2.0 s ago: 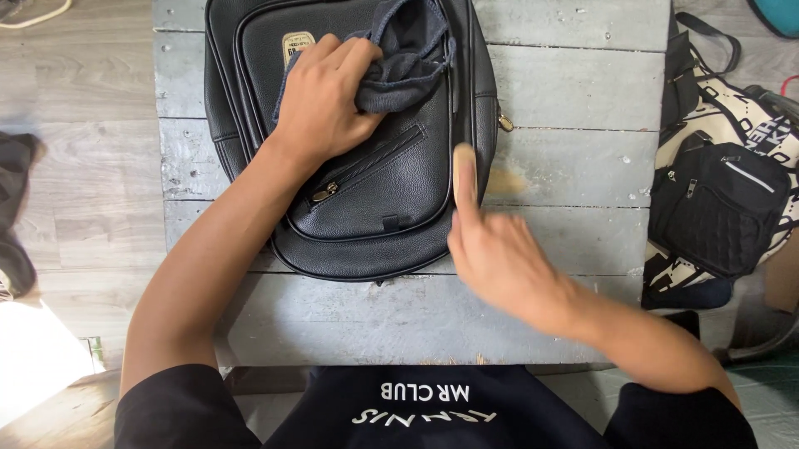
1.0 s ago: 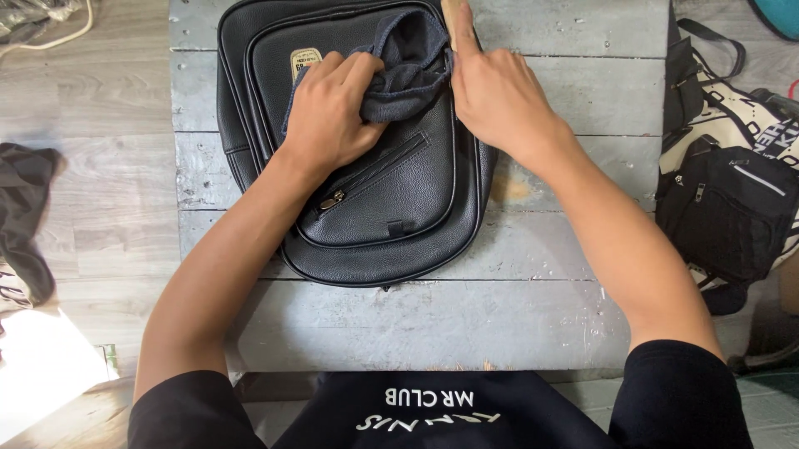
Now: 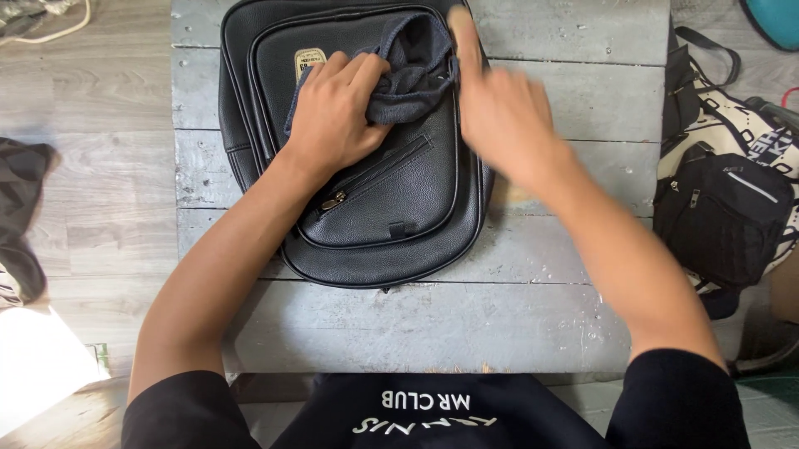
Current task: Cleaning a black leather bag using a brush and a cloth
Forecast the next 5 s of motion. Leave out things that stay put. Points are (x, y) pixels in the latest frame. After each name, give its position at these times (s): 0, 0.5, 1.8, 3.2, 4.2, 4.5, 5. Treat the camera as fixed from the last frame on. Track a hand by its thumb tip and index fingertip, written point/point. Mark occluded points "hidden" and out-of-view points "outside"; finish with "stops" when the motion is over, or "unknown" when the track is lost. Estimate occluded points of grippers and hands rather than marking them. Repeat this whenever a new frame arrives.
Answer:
dark grey cloth: (404, 75) (404, 73) (406, 76) (428, 119) (476, 7) (496, 137) (478, 204)
wooden brush: (464, 44) (455, 2) (473, 236) (514, 176) (456, 225) (487, 255) (571, 120)
left hand: (387, 113)/(379, 80) (386, 120)/(381, 80) (387, 116)/(381, 81) (423, 150)/(410, 138) (447, 27)/(443, 12) (463, 184)/(463, 172) (456, 246)/(454, 240)
right hand: (472, 85)/(454, 9) (484, 45)/outside (491, 269)/(469, 207) (522, 196)/(514, 152) (476, 245)/(470, 222) (520, 242)/(498, 241) (589, 150)/(558, 159)

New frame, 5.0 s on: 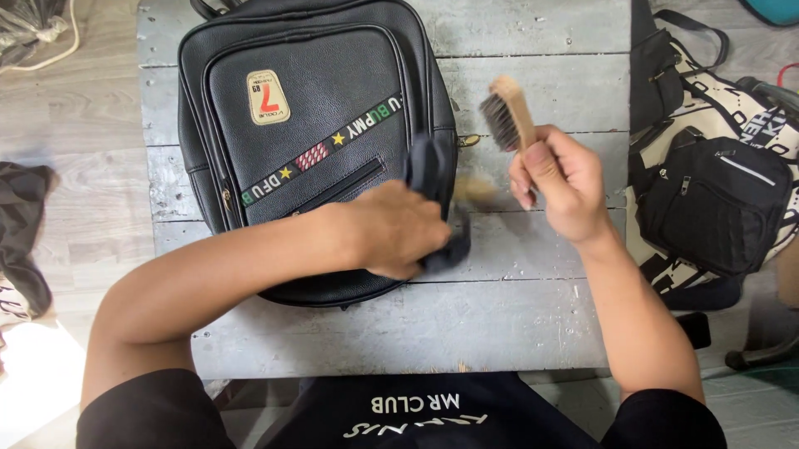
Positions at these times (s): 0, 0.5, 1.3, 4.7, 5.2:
black leather backpack: (316, 150) (316, 150) (316, 150) (323, 100) (313, 101)
dark grey cloth: (437, 206) (447, 139) (413, 266) (284, 15) (308, 25)
wooden brush: (513, 118) (515, 114) (511, 115) (403, 219) (533, 93)
left hand: (417, 248)/(416, 243) (439, 177)/(437, 185) (372, 256)/(393, 242) (251, 5)/(247, 14) (294, 66)/(302, 39)
right hand: (532, 147)/(506, 158) (535, 143)/(508, 154) (536, 138)/(511, 148) (428, 230)/(431, 227) (536, 128)/(531, 145)

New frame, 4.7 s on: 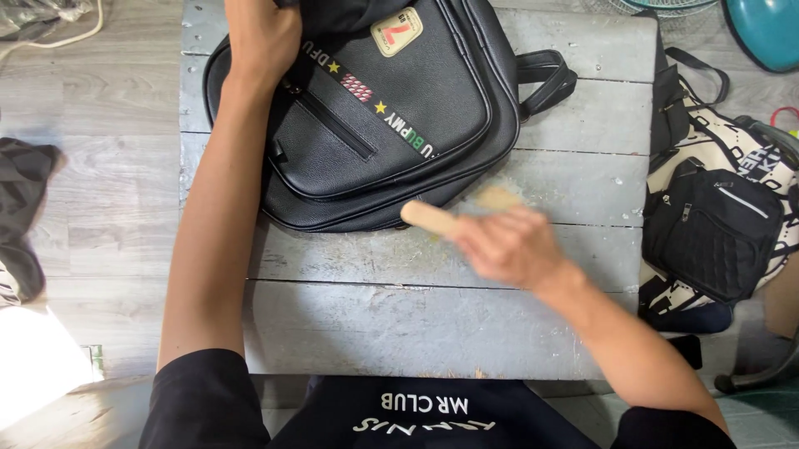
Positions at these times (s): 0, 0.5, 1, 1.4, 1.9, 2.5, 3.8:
black leather backpack: (362, 100) (364, 99) (371, 101) (380, 90) (387, 91) stops
dark grey cloth: (335, 15) (371, 26) (459, 153) (435, 153) (347, 172) (362, 102) (363, 102)
wooden brush: (436, 221) (575, 109) (528, 133) (520, 130) (527, 129) (455, 185) (470, 180)
left hand: (303, 2)/(300, 10) (352, 63)/(362, 38) (455, 193)/(453, 200) (444, 194)/(445, 199) (297, 178)/(298, 159) (341, 112)/(338, 70) (341, 108)/(337, 71)
right hand: (460, 233)/(463, 230) (577, 142)/(567, 158) (540, 158)/(539, 171) (532, 151)/(531, 167) (541, 152)/(539, 163) (473, 199)/(464, 175) (479, 201)/(456, 165)

